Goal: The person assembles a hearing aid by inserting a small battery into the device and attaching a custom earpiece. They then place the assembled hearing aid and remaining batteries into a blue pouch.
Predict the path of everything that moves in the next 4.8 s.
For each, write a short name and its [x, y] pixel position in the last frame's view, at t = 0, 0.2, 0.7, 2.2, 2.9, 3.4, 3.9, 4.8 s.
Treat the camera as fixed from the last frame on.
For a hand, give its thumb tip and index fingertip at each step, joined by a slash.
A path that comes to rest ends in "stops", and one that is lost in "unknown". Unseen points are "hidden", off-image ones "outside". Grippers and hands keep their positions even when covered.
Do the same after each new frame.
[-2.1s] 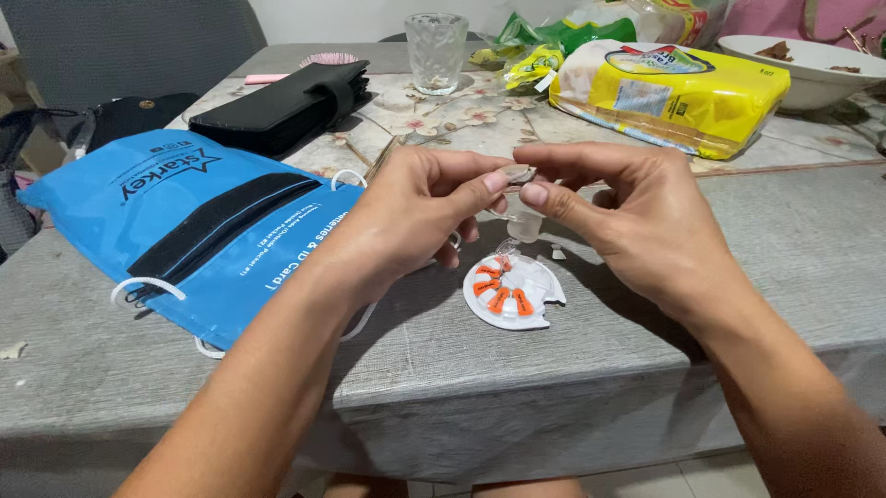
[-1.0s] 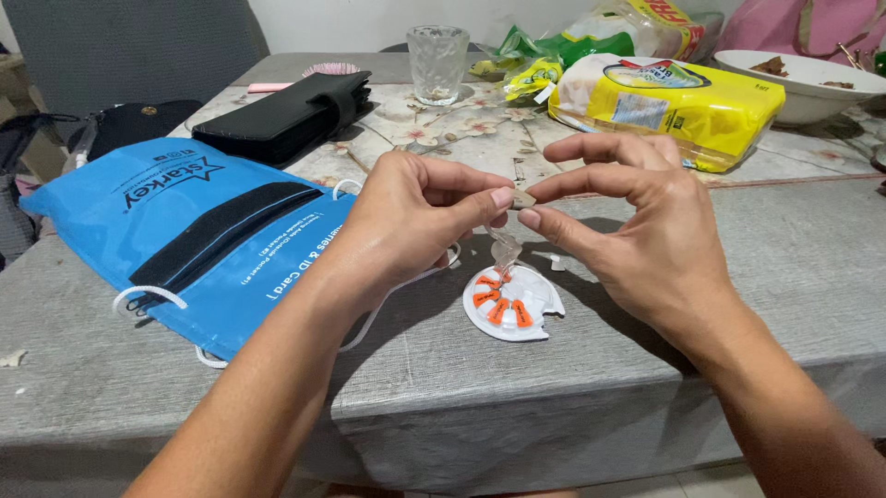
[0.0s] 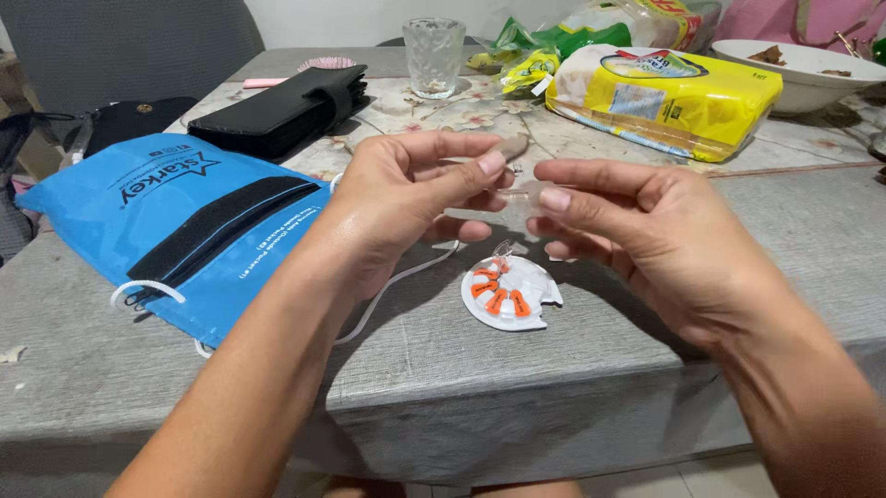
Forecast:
beige hearing aid with clear earmold: [511, 148] [513, 146] [515, 163] [540, 151] [540, 158] [548, 181] [493, 188] hidden
beige hearing aid with clear earmold: hidden hidden hidden hidden hidden hidden [434, 201] [522, 177]
left hand: [493, 165]/[502, 152] [492, 164]/[501, 154] [501, 179]/[513, 167] [526, 171]/[502, 37] [517, 176]/[513, 93] [531, 157]/[520, 124] [376, 167]/[394, 157] [500, 176]/[496, 180]
right hand: [559, 198]/[541, 178] [557, 197]/[545, 169] [540, 169]/[522, 147] [582, 146]/[547, 155] [573, 154]/[552, 167] [572, 188]/[545, 183] [508, 174]/[500, 178] [555, 182]/[536, 177]

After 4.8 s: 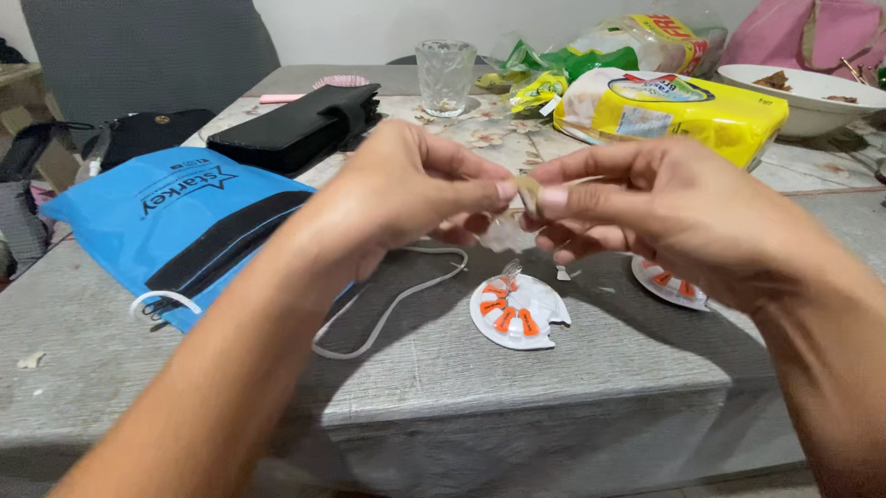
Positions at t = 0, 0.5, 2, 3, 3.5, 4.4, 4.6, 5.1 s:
beige hearing aid with clear earmold: [527, 194] [541, 195] [481, 230] [488, 252] stops
torn round battery pack with orange tabs: [516, 310] [516, 310] [516, 310] [516, 310] [516, 310] [531, 201] [535, 179] [544, 161]
left hand: [507, 193]/[502, 196] [514, 178]/[525, 216] [467, 212]/[477, 213] [475, 227]/[484, 224] [503, 209]/[489, 212] [527, 242]/[513, 169] [540, 225]/[529, 163] [564, 195]/[534, 126]
right hand: [560, 198]/[541, 193] [576, 210]/[553, 188] [566, 279]/[559, 240] [668, 234]/[680, 206] [534, 333]/[513, 258] [568, 225]/[553, 173] [600, 183]/[560, 147] [571, 193]/[542, 175]

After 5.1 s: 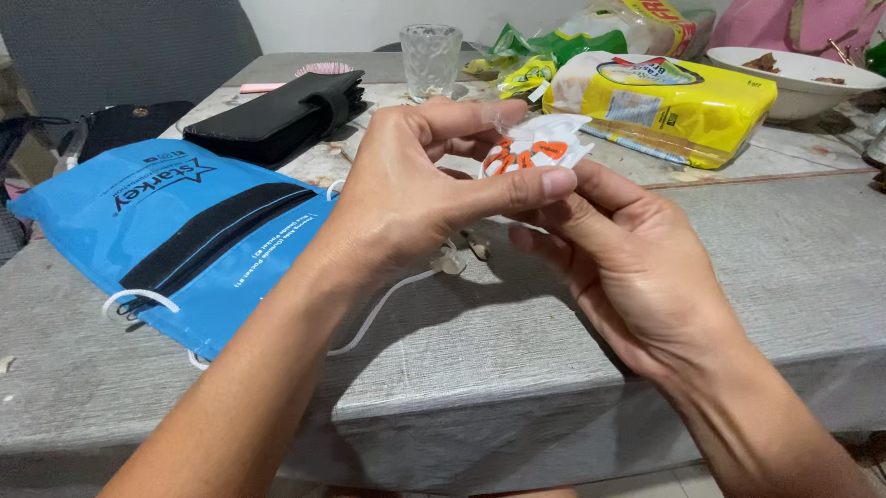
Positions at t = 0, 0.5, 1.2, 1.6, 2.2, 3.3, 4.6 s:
torn round battery pack with orange tabs: [536, 152] [543, 153] [533, 152] [547, 164] [512, 169] [505, 209] [491, 169]
small button battery with orange tab: hidden hidden hidden hidden hidden [526, 206] [525, 125]
left hand: [556, 187]/[525, 115] [551, 201]/[538, 128] [555, 201]/[546, 121] [570, 225]/[563, 127] [525, 219]/[518, 124] [517, 251]/[511, 160] [507, 207]/[475, 137]
right hand: [563, 185]/[533, 166] [554, 189]/[536, 163] [542, 183]/[536, 168] [556, 190]/[542, 174] [570, 192]/[553, 172] [553, 202]/[541, 212] [532, 118]/[517, 122]

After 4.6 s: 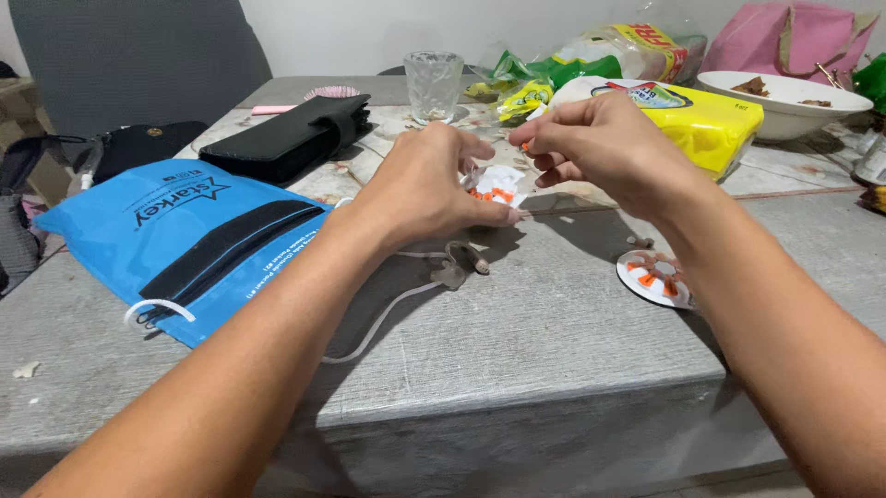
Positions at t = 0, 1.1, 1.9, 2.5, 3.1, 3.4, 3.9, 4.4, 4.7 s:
beige hearing aid with clear earmold: [476, 260] [476, 260] [476, 260] [476, 260] [476, 260] [476, 260] [477, 260] [485, 256] [447, 248]
torn round battery pack with orange tabs: [494, 187] [496, 175] outside hidden hidden hidden hidden hidden hidden
small button battery with orange tab: [526, 145] [522, 154] [572, 97] [611, 106] [632, 126] [636, 164] [618, 227] [607, 231] [607, 231]
left hand: [509, 222]/[478, 157] [502, 216]/[489, 127] [554, 202]/[528, 111] [565, 215]/[532, 106] [564, 189]/[558, 197] [449, 188]/[441, 197] [460, 239]/[441, 235] [469, 234]/[470, 249] [432, 239]/[438, 245]
right hand: [532, 139]/[518, 143] [536, 151]/[528, 149] [585, 130]/[574, 140] [608, 158]/[587, 172] [620, 183]/[600, 191] [620, 214]/[600, 216] [590, 263]/[579, 265] [553, 225]/[528, 225] [523, 218]/[496, 232]

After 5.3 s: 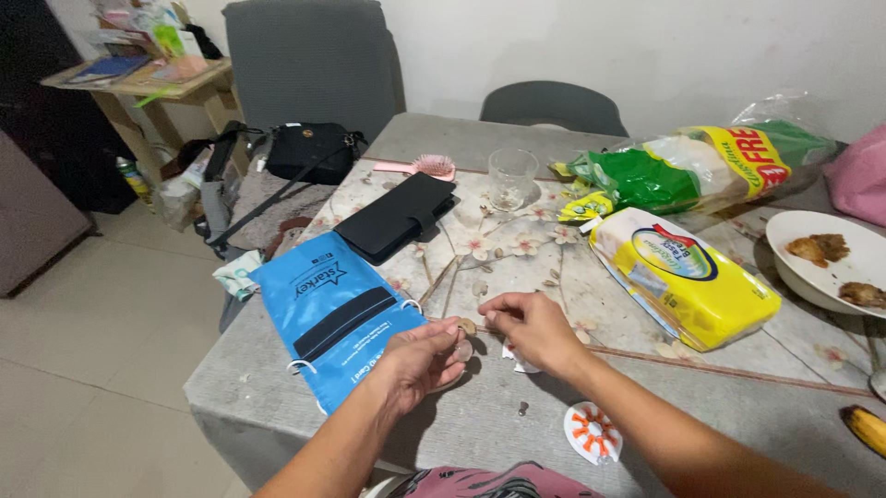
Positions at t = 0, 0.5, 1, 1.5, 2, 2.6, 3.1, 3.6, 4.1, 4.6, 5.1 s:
beige hearing aid with clear earmold: [467, 326] [493, 345] [495, 346] [495, 335] [482, 332] [488, 334] [493, 328] [497, 332] [496, 328] [492, 339] [497, 347]
left hand: [456, 327]/[464, 322] [483, 335]/[495, 335] [485, 339]/[491, 349] [486, 331]/[493, 336] [473, 328]/[481, 334] [473, 334]/[481, 334] [478, 332]/[484, 327] [487, 336]/[497, 336] [480, 332]/[489, 332] [482, 346]/[488, 345] [483, 353]/[489, 348]
right hand: [488, 319]/[481, 313] [497, 361]/[494, 340] [493, 364]/[498, 351] [497, 351]/[503, 344] [482, 344]/[488, 338] [497, 347]/[501, 337] [499, 344]/[510, 328] [507, 343]/[511, 337] [499, 351]/[508, 340] [516, 345]/[503, 355] [517, 363]/[504, 366]

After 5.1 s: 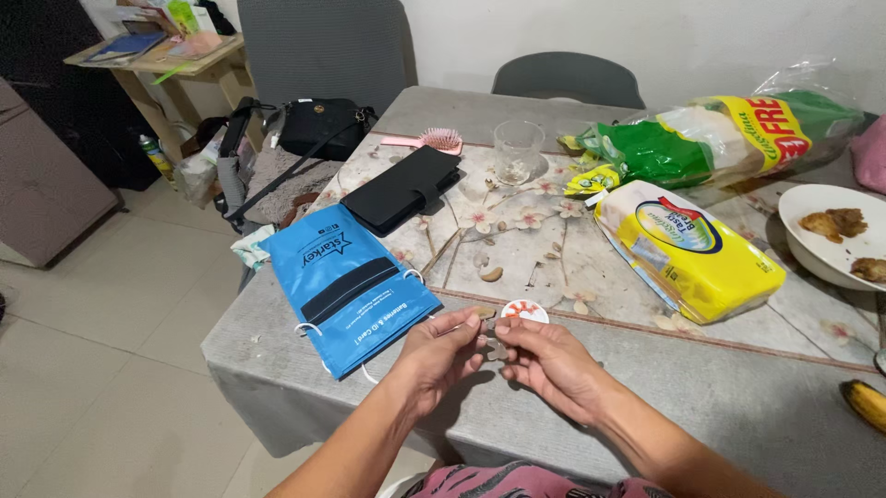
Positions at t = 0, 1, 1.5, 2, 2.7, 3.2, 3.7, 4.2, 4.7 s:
beige hearing aid with clear earmold: [486, 314] [493, 313] [490, 309] [493, 311] [488, 313] [481, 321] [505, 296] [502, 289] [501, 289]
left hand: [473, 320]/[481, 316] [486, 321]/[494, 317] [482, 317]/[489, 312] [483, 315]/[494, 317] [479, 315]/[501, 316] [476, 318]/[499, 310] [491, 301]/[505, 299] [498, 298]/[508, 295] [499, 298]/[509, 289]
right hand: [504, 329]/[492, 332] [501, 326]/[503, 325] [499, 326]/[502, 323] [499, 326]/[501, 321] [495, 335]/[504, 326] [485, 341]/[499, 335] [512, 317]/[508, 314] stops

